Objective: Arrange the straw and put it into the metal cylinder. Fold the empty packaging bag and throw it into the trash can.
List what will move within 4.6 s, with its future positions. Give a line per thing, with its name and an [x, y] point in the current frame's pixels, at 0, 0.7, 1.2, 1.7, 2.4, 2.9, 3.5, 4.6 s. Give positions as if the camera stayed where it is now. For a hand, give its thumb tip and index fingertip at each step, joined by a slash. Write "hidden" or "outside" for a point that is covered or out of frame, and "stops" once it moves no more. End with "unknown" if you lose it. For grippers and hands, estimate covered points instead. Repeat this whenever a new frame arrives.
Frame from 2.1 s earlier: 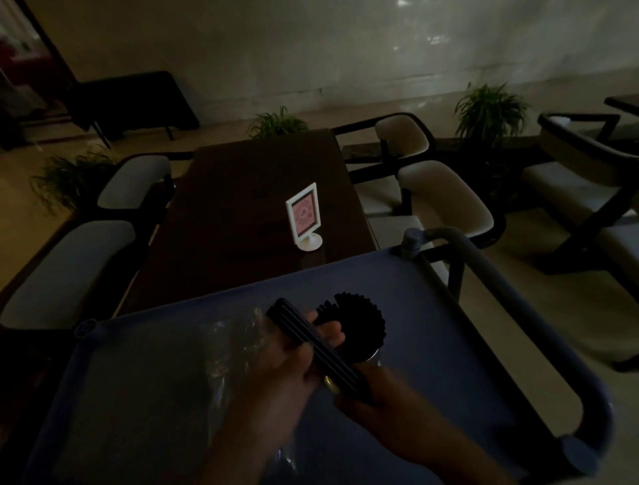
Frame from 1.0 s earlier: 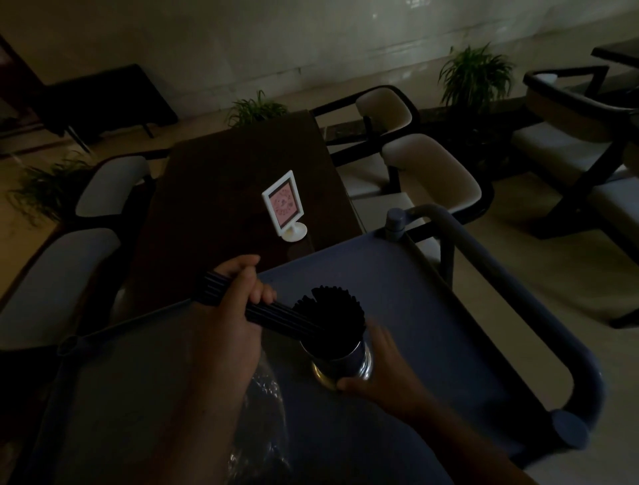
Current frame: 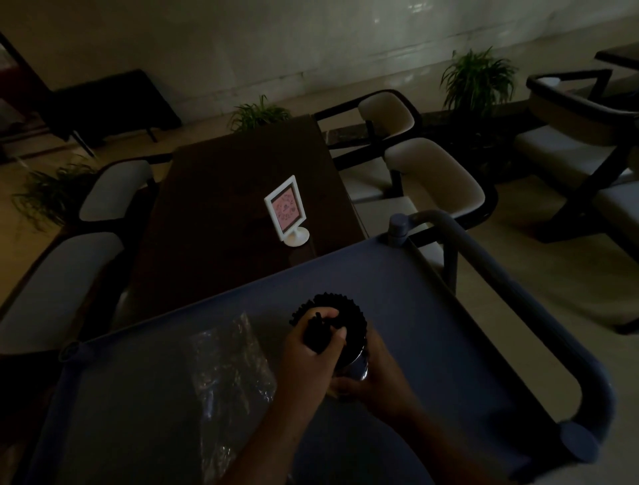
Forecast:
clear plastic packaging bag: [235, 395] [235, 395] [235, 395] [235, 395] [235, 395] [235, 395] [235, 395] [229, 415]
left hand: [342, 331]/[342, 317] [324, 333]/[328, 304] [332, 337]/[327, 304] [329, 338]/[325, 302] [309, 334]/[289, 301] [292, 352]/[285, 343] [180, 424]/[180, 423] [188, 431]/[194, 437]
right hand: [332, 382]/[344, 321] [325, 380]/[344, 320] [324, 375]/[345, 316] [326, 376]/[344, 318] [334, 381]/[343, 323] [332, 380]/[346, 321] [299, 402]/[291, 411] [271, 396]/[273, 407]

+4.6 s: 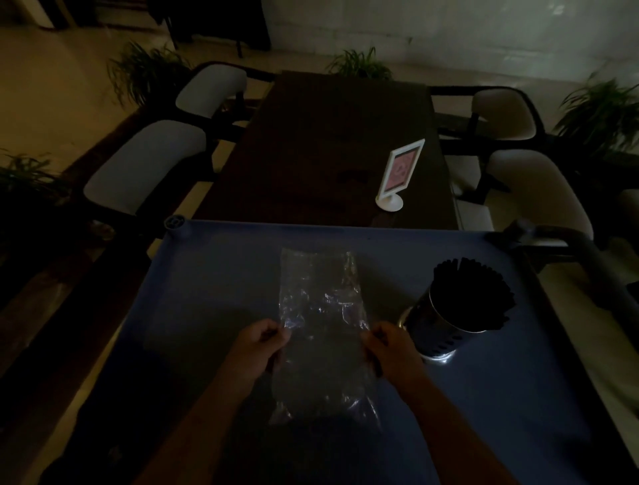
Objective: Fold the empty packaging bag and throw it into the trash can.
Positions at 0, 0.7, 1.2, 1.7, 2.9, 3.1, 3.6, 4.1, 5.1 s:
clear plastic packaging bag: [323, 335] [333, 327] [364, 345] [367, 369] [361, 357] [362, 364] [362, 371] [357, 370] [354, 358]
left hand: [287, 333]/[289, 340] [288, 340]/[298, 338] [296, 330]/[310, 328] [316, 341]/[315, 312] [305, 353]/[314, 330] [304, 351]/[315, 335] [319, 355]/[308, 361] [318, 367]/[318, 349] [341, 353]/[335, 331]
right hand: [364, 335]/[365, 344] [382, 341]/[379, 347] [410, 326]/[403, 323] [408, 323]/[393, 309] [414, 336]/[401, 329] [422, 341]/[410, 338] [392, 349]/[405, 345] [388, 355]/[383, 320] [415, 331]/[366, 346]

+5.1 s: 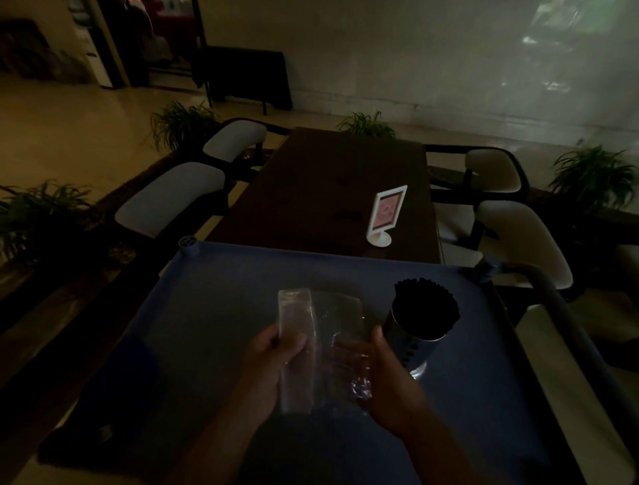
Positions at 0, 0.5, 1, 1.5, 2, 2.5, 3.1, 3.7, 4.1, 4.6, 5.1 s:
clear plastic packaging bag: [318, 350] [326, 364] [329, 360] [327, 367] [331, 377] [321, 336] [327, 338] [337, 345] [341, 344] [311, 351] [230, 406]
left hand: [305, 341]/[304, 326] [321, 351]/[321, 340] [309, 358]/[314, 337] [316, 354]/[321, 344] [317, 339]/[322, 356] [307, 339]/[292, 313] [316, 353]/[320, 340] [326, 351]/[329, 344] [330, 352]/[333, 347] [300, 357]/[302, 352] [217, 413]/[219, 410]
right hand: [368, 329]/[330, 343] [324, 362]/[325, 360] [340, 360]/[335, 360] [350, 364]/[333, 344] [354, 355]/[343, 353] [330, 368]/[311, 374] [338, 356]/[334, 349] [347, 363]/[347, 360] [351, 363]/[351, 361] [320, 370]/[320, 366] [243, 415]/[239, 420]

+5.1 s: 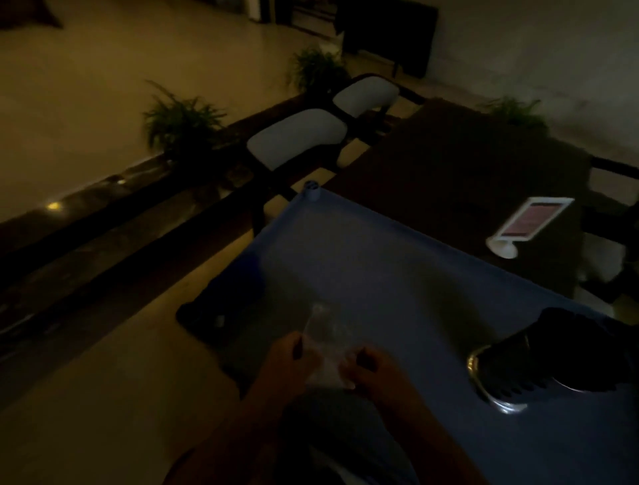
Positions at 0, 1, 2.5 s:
clear plastic packaging bag: [329, 350] outside hidden
left hand: [316, 351]/[318, 349] outside outside
right hand: [340, 364]/[337, 367] outside outside

